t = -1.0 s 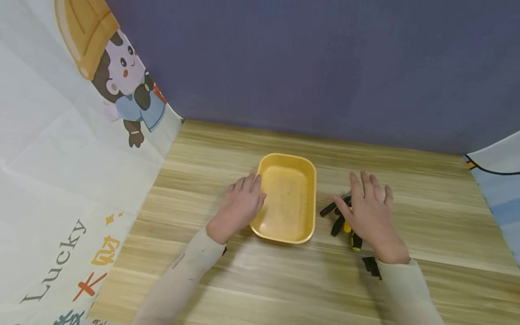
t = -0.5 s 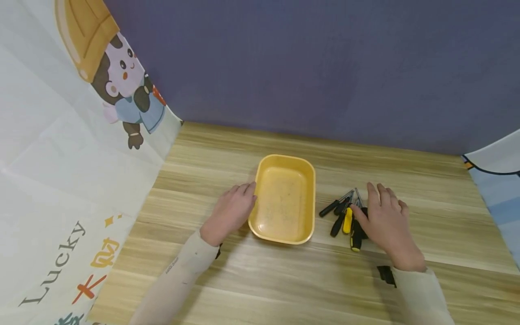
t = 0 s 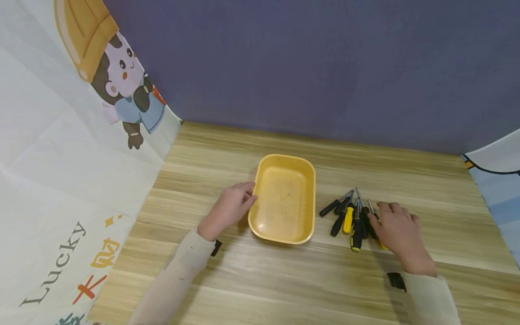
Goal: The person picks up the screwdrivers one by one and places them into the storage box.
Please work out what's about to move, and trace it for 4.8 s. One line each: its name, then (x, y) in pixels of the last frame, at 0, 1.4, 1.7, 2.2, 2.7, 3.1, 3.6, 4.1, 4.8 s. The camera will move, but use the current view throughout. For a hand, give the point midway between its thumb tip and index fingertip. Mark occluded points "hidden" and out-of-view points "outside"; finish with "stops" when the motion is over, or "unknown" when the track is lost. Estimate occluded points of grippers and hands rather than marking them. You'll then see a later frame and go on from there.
yellow-handled screwdriver: (378, 227) (381, 232) (383, 229) (357, 207) (297, 174) (281, 192) (275, 197) (261, 200) (261, 200)
right hand: (378, 212) (385, 228) (386, 230) (361, 207) (305, 183) (284, 192) (275, 194) (279, 190) (316, 190)

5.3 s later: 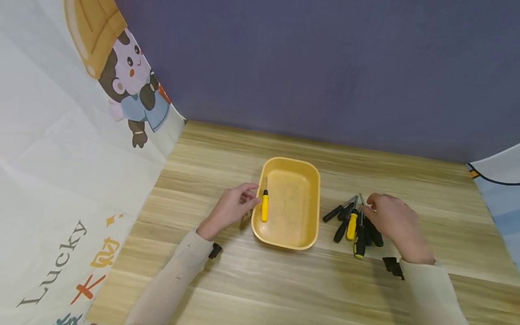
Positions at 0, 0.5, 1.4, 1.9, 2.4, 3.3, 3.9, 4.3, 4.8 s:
thick black-handled screwdriver: (375, 234) (375, 234) (375, 228) (357, 208) (318, 195) (280, 207) (271, 208) stops
right hand: (368, 209) (377, 226) (378, 227) (361, 209) (321, 195) (280, 203) (284, 196) (292, 194) (330, 201)

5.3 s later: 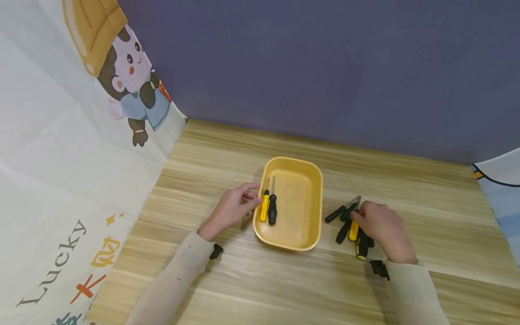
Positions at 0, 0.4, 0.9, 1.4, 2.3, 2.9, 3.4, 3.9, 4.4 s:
yellow-handled screwdriver: (354, 229) (354, 229) (354, 227) (356, 224) (306, 192) (283, 203) (280, 209) stops
right hand: (362, 222) (364, 227) (363, 227) (363, 224) (311, 191) (283, 199) (283, 201) (294, 195) (329, 201)

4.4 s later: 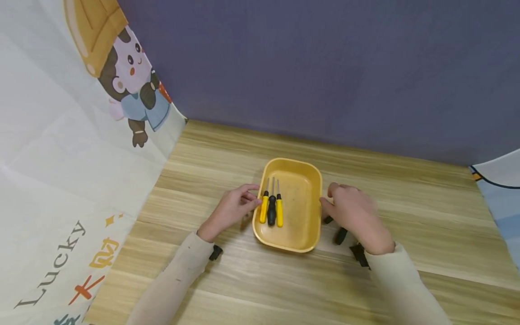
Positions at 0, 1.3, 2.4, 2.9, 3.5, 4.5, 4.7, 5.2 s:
black screwdriver with yellow end cap: hidden (361, 245) (354, 224) (315, 199) (281, 210) stops
right hand: (329, 202) (370, 244) (360, 226) (321, 201) (281, 206) (295, 199) (308, 199) (352, 208)

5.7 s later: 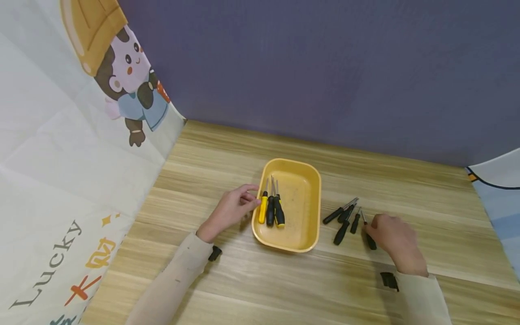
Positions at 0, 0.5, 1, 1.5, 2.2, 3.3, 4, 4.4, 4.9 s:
slim black-handled screwdriver: (370, 237) (369, 237) (364, 228) (322, 204) (269, 200) (263, 212) stops
right hand: (375, 236) (373, 238) (369, 228) (327, 203) (274, 202) (285, 198) (327, 208) (344, 230) (348, 238)

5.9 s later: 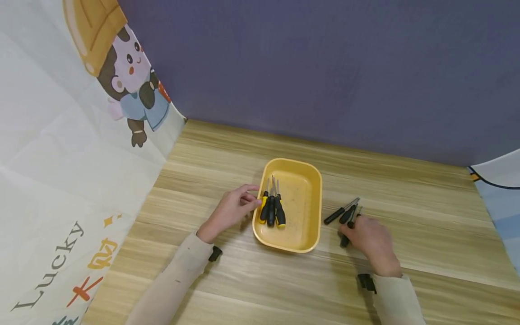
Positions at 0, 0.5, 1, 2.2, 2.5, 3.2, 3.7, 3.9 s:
black-handled screwdriver: (347, 235) (349, 231) (334, 213) (270, 206) (271, 209) stops
right hand: (352, 237) (356, 235) (340, 216) (272, 212) (275, 209) (295, 202) (338, 207) (353, 215)

